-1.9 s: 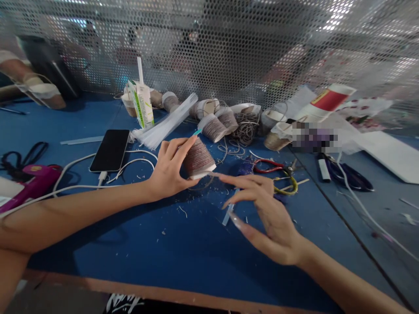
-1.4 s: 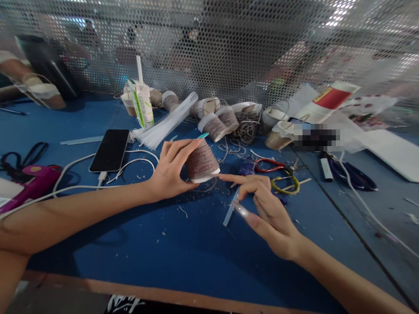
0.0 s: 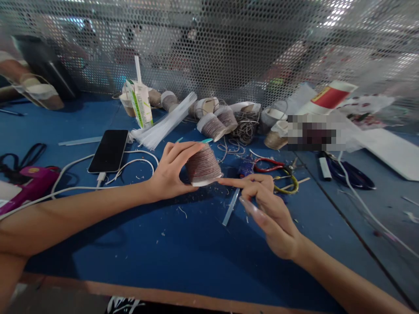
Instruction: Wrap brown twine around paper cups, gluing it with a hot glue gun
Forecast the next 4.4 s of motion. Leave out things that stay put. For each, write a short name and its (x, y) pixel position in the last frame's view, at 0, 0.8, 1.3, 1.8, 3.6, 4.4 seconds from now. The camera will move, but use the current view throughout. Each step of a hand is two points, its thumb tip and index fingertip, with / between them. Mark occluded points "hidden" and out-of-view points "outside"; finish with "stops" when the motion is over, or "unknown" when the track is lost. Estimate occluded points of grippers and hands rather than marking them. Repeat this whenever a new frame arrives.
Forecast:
twine-wrapped paper cup: (204, 166) (208, 165) (211, 188) (219, 180) (199, 149) (202, 152)
blue hot glue gun: (246, 173) (246, 173) (246, 173) (246, 173) hidden (259, 202)
left hand: (205, 181)/(207, 144) (202, 190)/(195, 138) (209, 200)/(212, 155) (210, 193)/(219, 153) (196, 166)/(189, 129) (197, 169)/(193, 133)

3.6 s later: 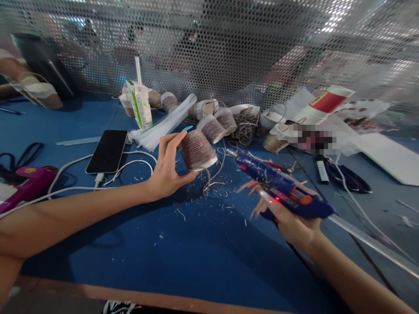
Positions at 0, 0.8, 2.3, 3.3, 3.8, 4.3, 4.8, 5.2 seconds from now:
twine-wrapped paper cup: (198, 151) (201, 153) (199, 151) (210, 168) (210, 170) (201, 162) (203, 165) (204, 166)
blue hot glue gun: hidden (257, 205) (246, 182) (249, 178) stops
loose strand of brown twine: (208, 181) (208, 181) (208, 181) (247, 186) (240, 187) (231, 189) stops
left hand: (195, 168)/(189, 131) (196, 171)/(193, 135) (198, 174)/(185, 131) (200, 191)/(203, 145) (198, 191)/(204, 146) (197, 182)/(200, 141) (198, 185)/(205, 144) (198, 185)/(206, 146)

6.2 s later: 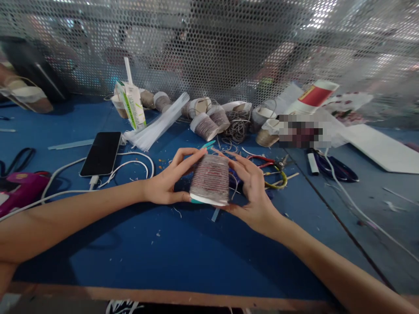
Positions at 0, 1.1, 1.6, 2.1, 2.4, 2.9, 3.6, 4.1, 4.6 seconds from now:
twine-wrapped paper cup: (210, 180) (202, 161) (203, 160) (202, 158) (204, 160) (211, 179) (173, 134) (191, 148) (197, 155)
blue hot glue gun: (237, 181) (237, 181) (237, 181) (237, 181) (237, 181) (237, 181) (237, 181) (239, 179) (276, 174)
loose strand of brown twine: (223, 184) (223, 184) (227, 183) (227, 182) (227, 182) (221, 176) (210, 165) (204, 183) (204, 183)
left hand: (195, 206)/(206, 147) (197, 180)/(196, 140) (196, 182)/(195, 140) (194, 182)/(188, 137) (193, 186)/(190, 138) (198, 194)/(207, 153) (184, 160)/(156, 125) (192, 175)/(178, 134) (194, 178)/(186, 138)
right hand: (214, 201)/(230, 157) (256, 203)/(247, 201) (263, 189)/(258, 189) unknown

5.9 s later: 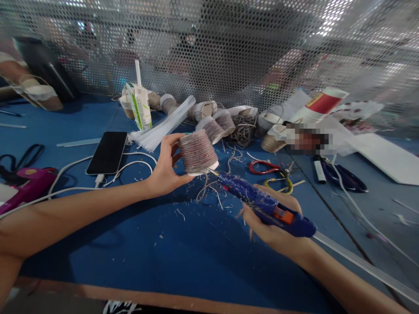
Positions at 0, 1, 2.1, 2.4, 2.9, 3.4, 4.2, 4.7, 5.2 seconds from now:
twine-wrapped paper cup: (198, 153) (197, 153) (202, 158) (205, 163) (206, 169) (205, 164) (204, 164) (213, 172) (218, 189)
blue hot glue gun: hidden (258, 183) (247, 175) stops
loose strand of brown twine: (206, 188) (206, 188) (214, 191) (232, 185) (229, 187) (219, 194) stops
left hand: (198, 175)/(185, 139) (197, 179)/(181, 138) (199, 186)/(188, 143) (198, 187)/(195, 147) (197, 190)/(199, 151) (199, 186)/(199, 149) (198, 185)/(196, 147) (202, 201)/(208, 151) (200, 213)/(220, 159)

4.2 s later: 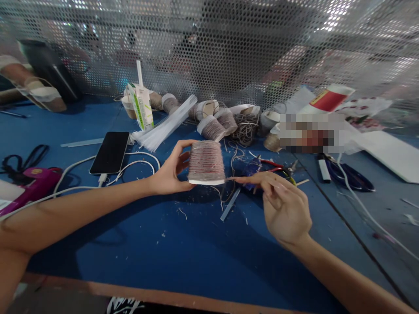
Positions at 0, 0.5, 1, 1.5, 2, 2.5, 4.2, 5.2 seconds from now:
twine-wrapped paper cup: (206, 163) (215, 172) (220, 189) (222, 187) (219, 181) (208, 171) (200, 163) (199, 163)
left hand: (200, 184)/(198, 146) (203, 200)/(209, 150) (202, 212)/(221, 158) (198, 219)/(218, 158) (208, 207)/(212, 153) (201, 190)/(210, 151) (200, 179)/(202, 145) (199, 178)/(201, 144)
right hand: (268, 178)/(271, 204) (228, 202)/(248, 188) (231, 195)/(237, 190) (238, 190)/(243, 188) (236, 187)/(246, 199) (222, 200)/(237, 199) (257, 188)/(262, 189) unknown

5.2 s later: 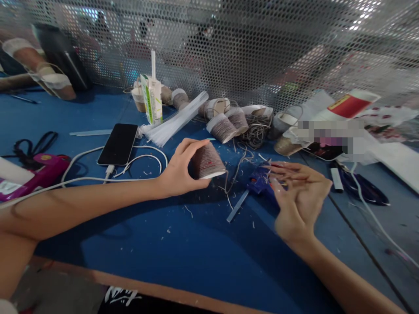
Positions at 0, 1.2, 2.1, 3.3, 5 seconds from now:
twine-wrapped paper cup: (208, 162) (218, 170) (187, 132) (209, 153) (209, 153)
blue hot glue gun: (261, 183) (261, 183) (263, 184) (279, 214) (280, 212)
left hand: (208, 178)/(212, 142) (218, 189)/(220, 145) (199, 154)/(171, 118) (213, 175)/(204, 132) (213, 173)/(201, 132)

